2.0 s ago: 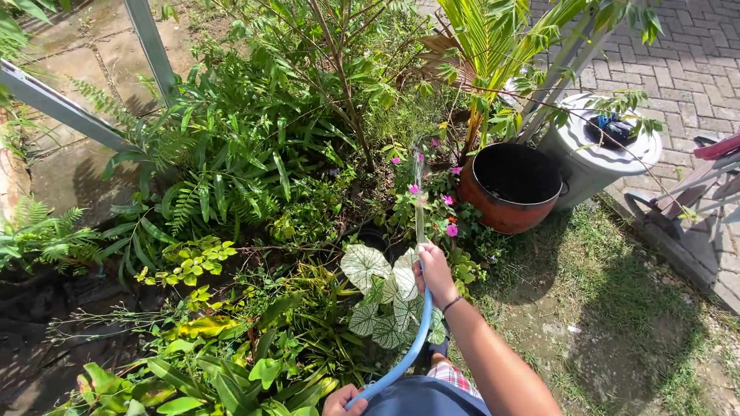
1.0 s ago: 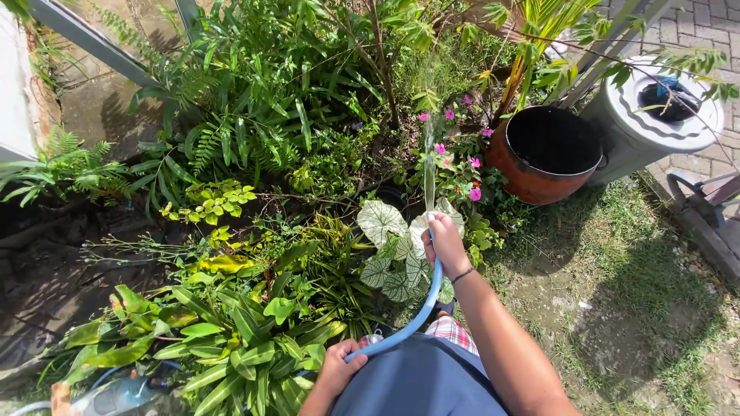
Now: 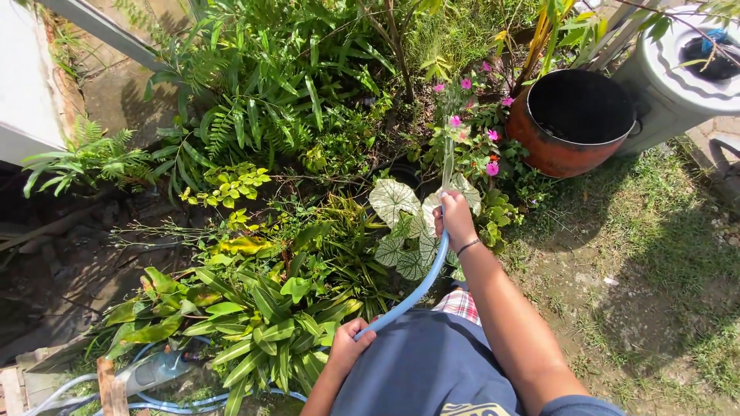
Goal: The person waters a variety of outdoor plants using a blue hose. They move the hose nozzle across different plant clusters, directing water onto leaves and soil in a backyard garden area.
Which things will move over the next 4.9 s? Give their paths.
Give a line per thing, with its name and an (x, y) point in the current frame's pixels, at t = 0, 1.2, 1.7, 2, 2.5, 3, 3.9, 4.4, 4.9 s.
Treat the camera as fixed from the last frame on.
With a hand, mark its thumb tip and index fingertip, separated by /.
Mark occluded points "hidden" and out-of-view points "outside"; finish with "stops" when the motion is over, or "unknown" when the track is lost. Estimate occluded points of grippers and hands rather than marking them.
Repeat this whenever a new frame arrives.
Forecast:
blue garden hose: (420, 291) (424, 276) (427, 276) (431, 271) (429, 274) (431, 290) (418, 298) (402, 301) (416, 302)
left hand: (376, 331)/(367, 337) (384, 323)/(376, 332) (386, 320)/(380, 326) unknown
right hand: (445, 196)/(439, 194) (451, 179)/(448, 178) (448, 175)/(444, 172) (443, 177)/(442, 174) (460, 179)/(458, 174) (422, 191)/(419, 194) (376, 199)/(378, 204) (357, 220)/(359, 225) (368, 234)/(370, 239)

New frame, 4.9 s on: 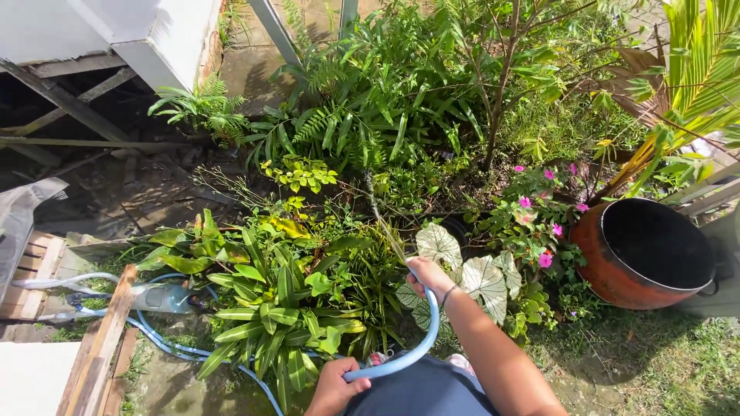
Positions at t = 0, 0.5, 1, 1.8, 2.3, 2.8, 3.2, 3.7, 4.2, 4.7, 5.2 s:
blue garden hose: (427, 343) (452, 354) (439, 364) (433, 350) (448, 345) (455, 338) (451, 339) (451, 349) (450, 348) (488, 353) (523, 358)
left hand: (372, 378)/(356, 383) (415, 401)/(398, 408) outside (406, 413)/outside (406, 398)/(393, 411) (407, 393)/(391, 406) (404, 391)/(387, 405) (405, 402)/(390, 413) (406, 397)/(386, 411) (442, 389)/(422, 397) (468, 396)/(444, 403)
right hand: (409, 261)/(409, 267) (421, 244)/(418, 250) (380, 260)/(378, 265) (400, 251)/(395, 257) (443, 228)/(439, 229) (470, 221)/(466, 218) (468, 218)/(463, 215) (437, 237)/(434, 242) (448, 253)/(446, 256) (510, 258)/(507, 264) (559, 258)/(552, 254)

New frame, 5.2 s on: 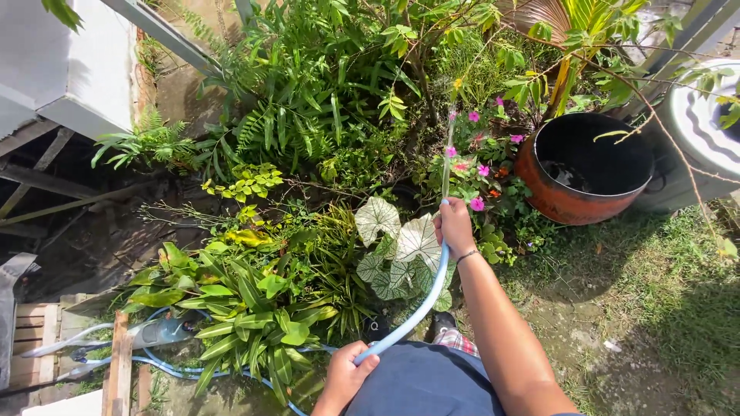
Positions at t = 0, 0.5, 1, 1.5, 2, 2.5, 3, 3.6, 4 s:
blue garden hose: (424, 307) (397, 311) (345, 309) (314, 309) (308, 300) (307, 300) (317, 303) (323, 301) (332, 301)
left hand: (378, 355)/(363, 366) (361, 360)/(350, 373) (321, 359)/(317, 371) (311, 361)/(311, 370) (312, 356)/(312, 367) (309, 354)/(311, 366) stops
right hand: (444, 205)/(440, 202) (384, 211)/(382, 214) (290, 226)/(292, 233) (223, 243)/(228, 250) (216, 235)/(218, 240) (214, 234)/(216, 239) (254, 229)/(256, 235) (264, 228)/(265, 232) (286, 213)/(286, 216)

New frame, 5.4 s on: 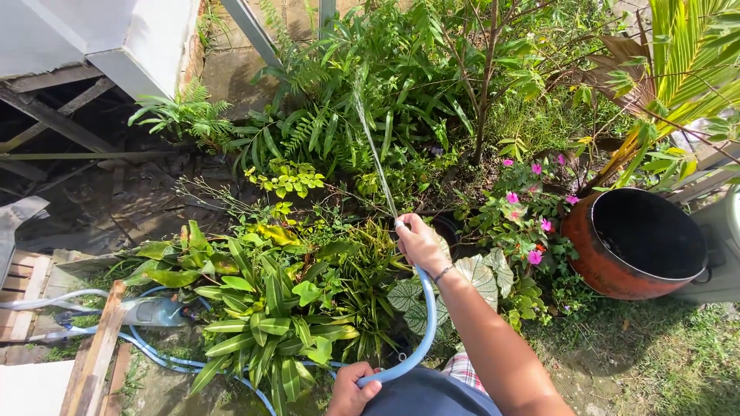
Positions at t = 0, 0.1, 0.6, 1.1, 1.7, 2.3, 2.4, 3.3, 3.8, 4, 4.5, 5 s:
left hand: (380, 377)/(372, 386) (381, 379)/(373, 387) (379, 382)/(370, 393) (375, 377)/(364, 389) (374, 381)/(364, 394) (379, 371)/(371, 384) (379, 371)/(370, 384) (370, 371)/(362, 384) (369, 375)/(359, 389) (369, 374)/(359, 389) (380, 363)/(368, 377) (383, 361)/(370, 377)
right hand: (397, 222)/(396, 227) (392, 223)/(392, 229) (395, 245)/(394, 251) (419, 228)/(415, 232) (404, 252)/(404, 257) (429, 219)/(426, 221) (427, 227)/(423, 229) (426, 222)/(421, 221) (409, 245)/(405, 249) (415, 240)/(411, 242) (446, 238)/(441, 238) (449, 234)/(444, 235)

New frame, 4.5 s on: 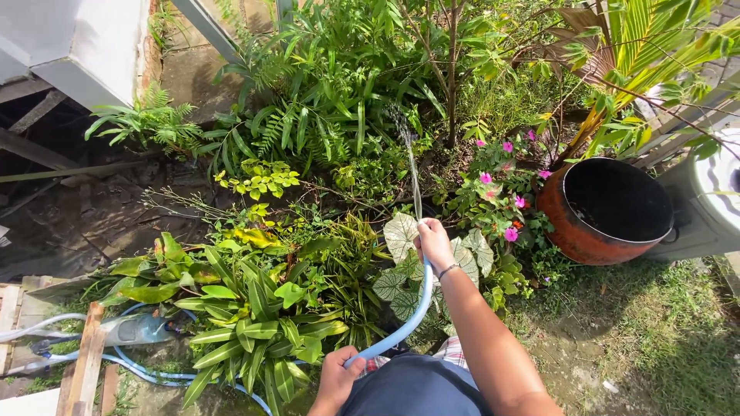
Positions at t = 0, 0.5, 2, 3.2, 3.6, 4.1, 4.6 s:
blue garden hose: (414, 321) (415, 317) (448, 318) (452, 323) (451, 321) (450, 322) (457, 322)
left hand: (366, 357)/(356, 371) (369, 354)/(358, 370) (393, 348)/(387, 360) stops
right hand: (421, 225)/(416, 225) (423, 220)/(419, 222) (494, 226)/(486, 224) (498, 228)/(494, 223) (494, 225)/(490, 221) (487, 223)/(483, 220) (504, 232)/(503, 228)

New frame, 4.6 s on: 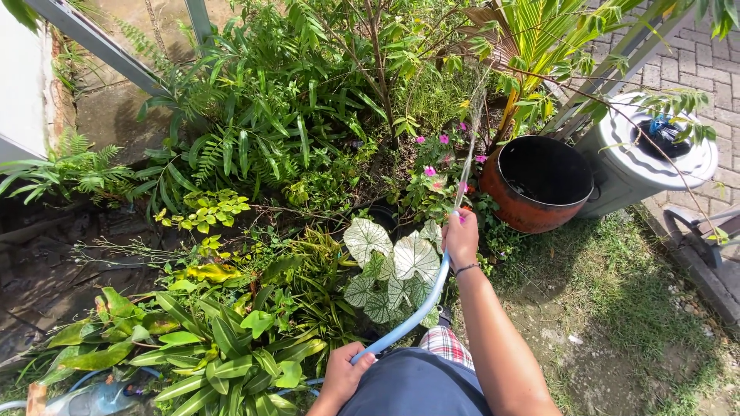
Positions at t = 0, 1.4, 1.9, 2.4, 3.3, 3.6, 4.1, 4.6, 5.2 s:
blue garden hose: (425, 310) (428, 314) (421, 320) (405, 334) (390, 325) (385, 327) (378, 329) (382, 329) (400, 325)
left hand: (374, 352)/(364, 367) (376, 356)/(363, 370) (371, 365)/(361, 378) (367, 388)/(360, 395) (374, 386)/(365, 394) (371, 386)/(363, 393) (365, 386)/(356, 395) (361, 388)/(354, 400) (366, 382)/(358, 394)
right hand: (452, 216)/(451, 213) (450, 228)/(446, 224) (416, 220)/(412, 221) (344, 249)/(346, 252) (273, 274)/(276, 278) (263, 276)/(264, 281) (256, 275)/(254, 280) (286, 269)/(286, 273) (314, 261)/(318, 266)

